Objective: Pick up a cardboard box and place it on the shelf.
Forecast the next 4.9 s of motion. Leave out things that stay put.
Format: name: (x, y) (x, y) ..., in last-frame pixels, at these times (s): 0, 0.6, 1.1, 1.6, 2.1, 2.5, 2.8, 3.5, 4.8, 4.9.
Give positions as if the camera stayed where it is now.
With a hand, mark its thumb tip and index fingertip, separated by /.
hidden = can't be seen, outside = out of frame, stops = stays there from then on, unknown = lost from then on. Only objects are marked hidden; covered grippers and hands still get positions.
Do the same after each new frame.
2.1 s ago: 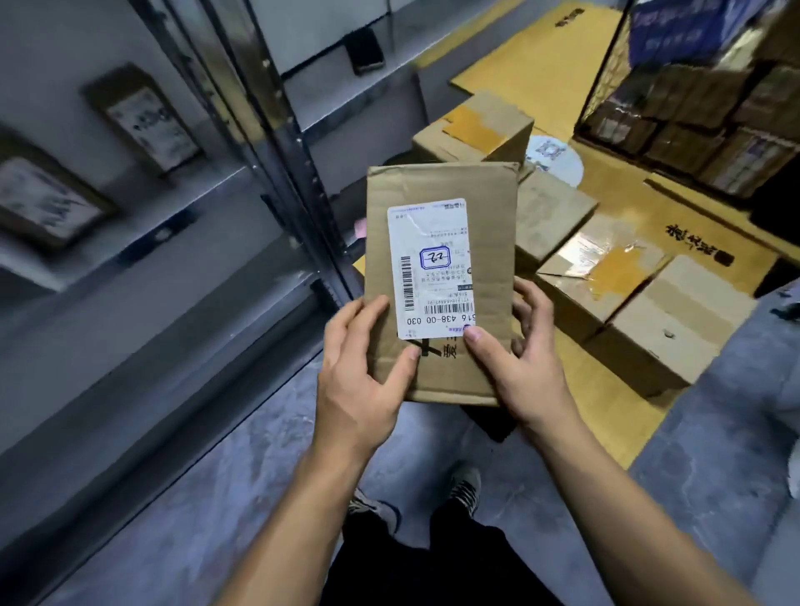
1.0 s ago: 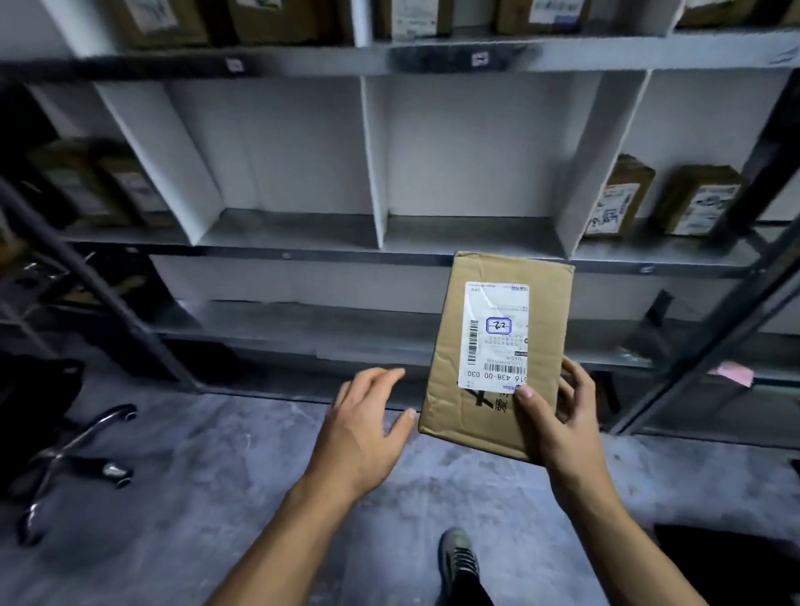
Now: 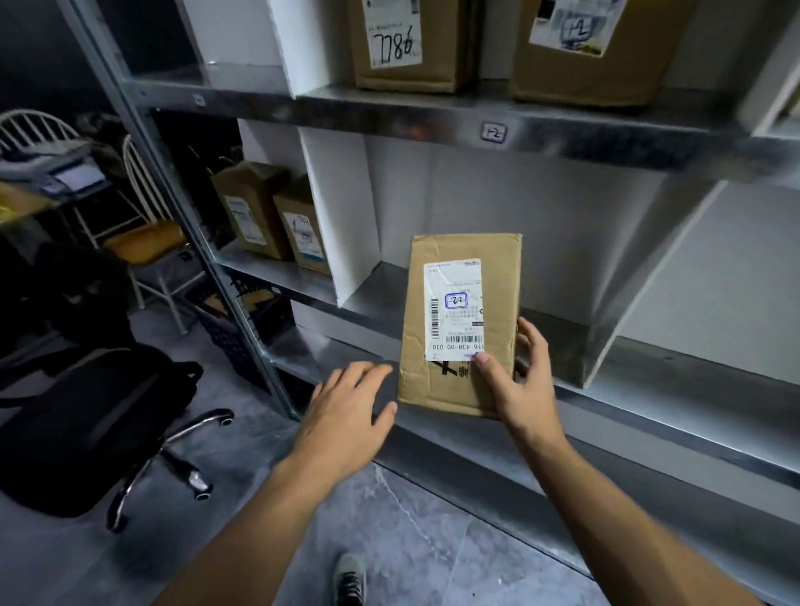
large brown cardboard box: (460, 324) (403, 226) (413, 235) (409, 238) (402, 241) stops
left hand: (393, 395)/(388, 355) (342, 294)/(349, 271) (349, 285)/(358, 265) (342, 288)/(349, 268) (373, 307)/(384, 286) (523, 382)/(540, 359) (784, 576)/outside unknown
right hand: (476, 356)/(513, 317) (409, 250)/(451, 234) (415, 279)/(447, 254) (408, 283)/(443, 262) (432, 308)/(454, 307) (568, 436)/(592, 437) outside unknown

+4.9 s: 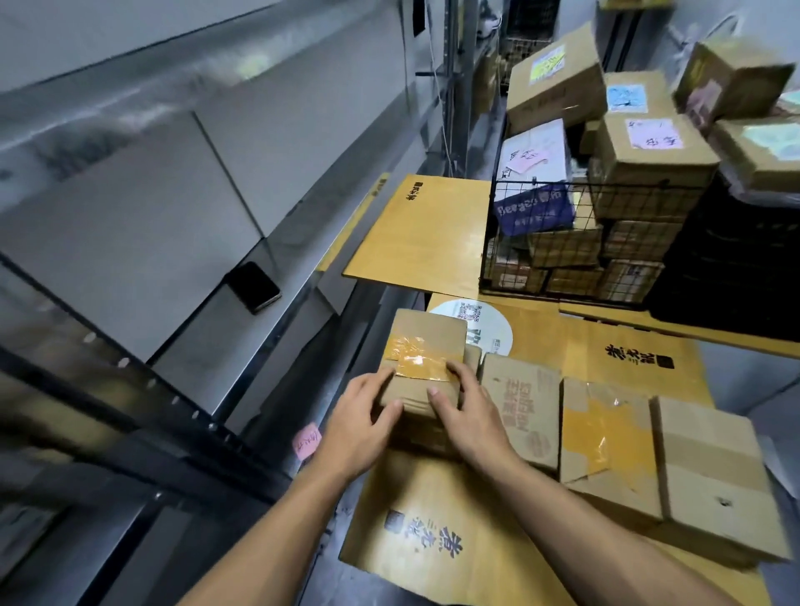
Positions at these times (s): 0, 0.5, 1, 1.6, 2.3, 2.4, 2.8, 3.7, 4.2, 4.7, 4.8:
small cardboard box with orange tape band: (424, 360) (416, 379) (409, 486) (396, 536) outside outside outside hidden hidden hidden hidden
left hand: (401, 399)/(393, 361) (368, 414)/(358, 378) (374, 557)/(354, 485) outside/(333, 531) outside outside unknown
right hand: (431, 387)/(445, 360) (445, 417)/(455, 382) (413, 525)/(444, 479) (477, 585)/(504, 518) outside outside outside unknown

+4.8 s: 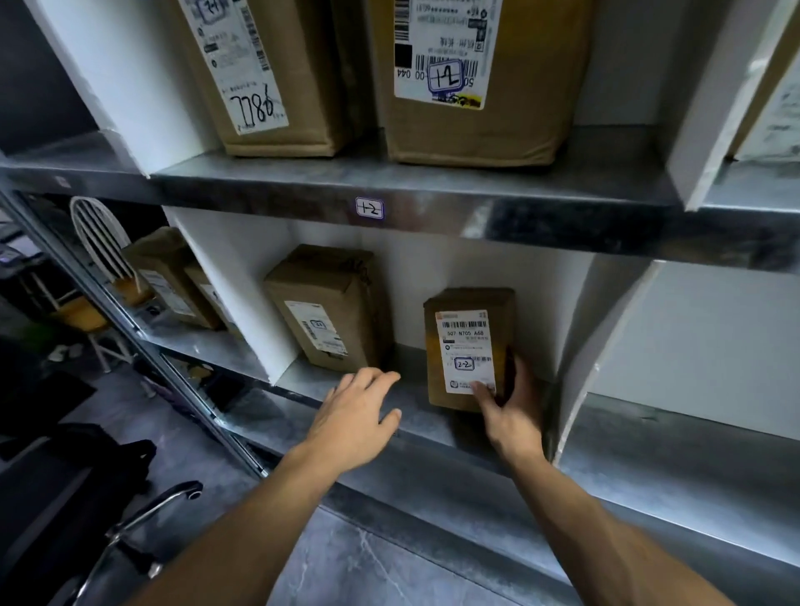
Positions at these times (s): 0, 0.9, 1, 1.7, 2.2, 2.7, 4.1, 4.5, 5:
left hand: (399, 401)/(397, 364) (369, 409)/(375, 374) (372, 413)/(380, 377) (527, 580)/(550, 533) outside unknown
right hand: (472, 382)/(508, 352) (467, 394)/(505, 371) (473, 410)/(509, 393) outside unknown

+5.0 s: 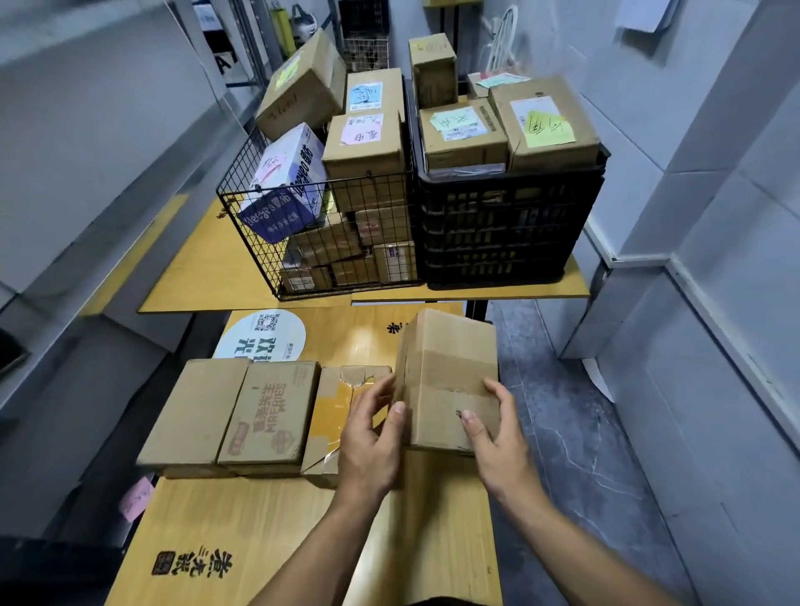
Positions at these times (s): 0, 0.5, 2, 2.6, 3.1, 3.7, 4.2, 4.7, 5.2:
cardboard box with clear tape and a small hole: (446, 381) (429, 382) (426, 382) (380, 380) (163, 504) hidden hidden hidden hidden
left hand: (402, 405)/(396, 376) (407, 417)/(384, 379) (407, 430)/(397, 388) (364, 444)/(351, 395) outside/(73, 582) unknown
right hand: (463, 409)/(480, 380) (463, 415)/(463, 383) (451, 415)/(471, 367) (390, 412)/(419, 361) (190, 534)/(211, 444) outside unknown

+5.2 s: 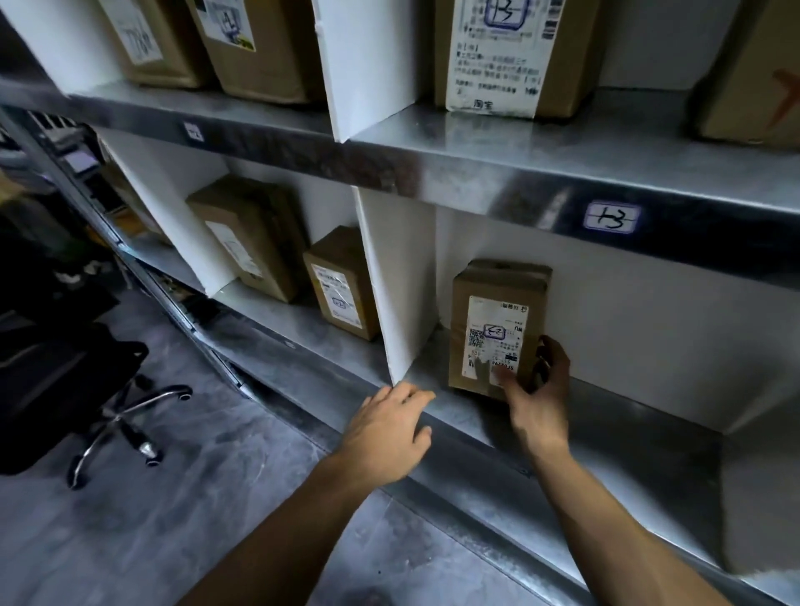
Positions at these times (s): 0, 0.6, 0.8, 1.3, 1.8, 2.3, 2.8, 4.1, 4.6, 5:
left hand: (431, 419)/(435, 384) (423, 397)/(436, 363) (424, 393)/(439, 355) (436, 420)/(457, 389) outside/(629, 604) unknown
right hand: (497, 367)/(537, 336) (483, 381)/(528, 349) (483, 380)/(528, 348) (511, 446)/(534, 441) outside unknown

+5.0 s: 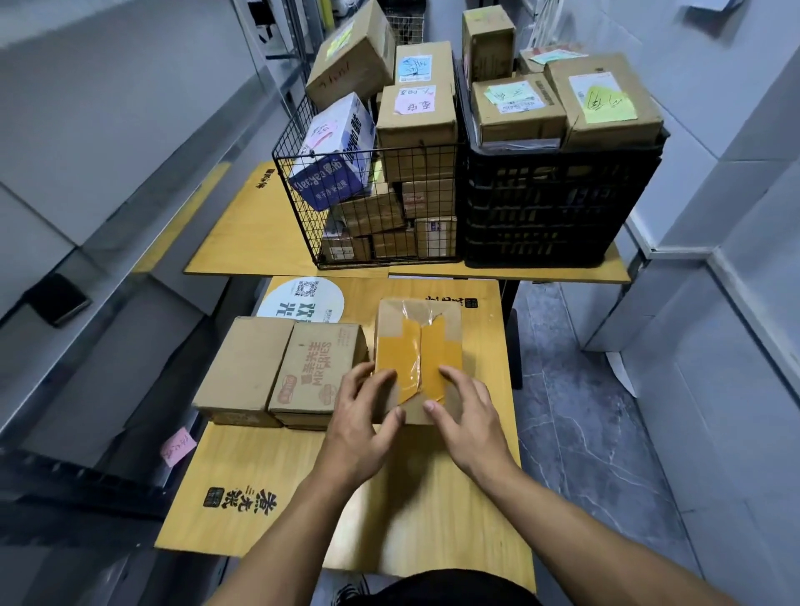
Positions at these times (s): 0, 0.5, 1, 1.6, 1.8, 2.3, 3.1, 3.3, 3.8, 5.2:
cardboard box with wide orange tape: (419, 359) (411, 350) (418, 360) (365, 395) (321, 432) outside hidden hidden hidden hidden
left hand: (400, 407)/(392, 371) (376, 383)/(361, 348) (401, 399)/(387, 352) (352, 435)/(316, 383) (304, 466)/(268, 418) outside unknown
right hand: (430, 398)/(441, 364) (442, 390)/(444, 358) (435, 378)/(447, 352) (419, 401)/(408, 377) (380, 420)/(371, 384) outside/(138, 568) unknown

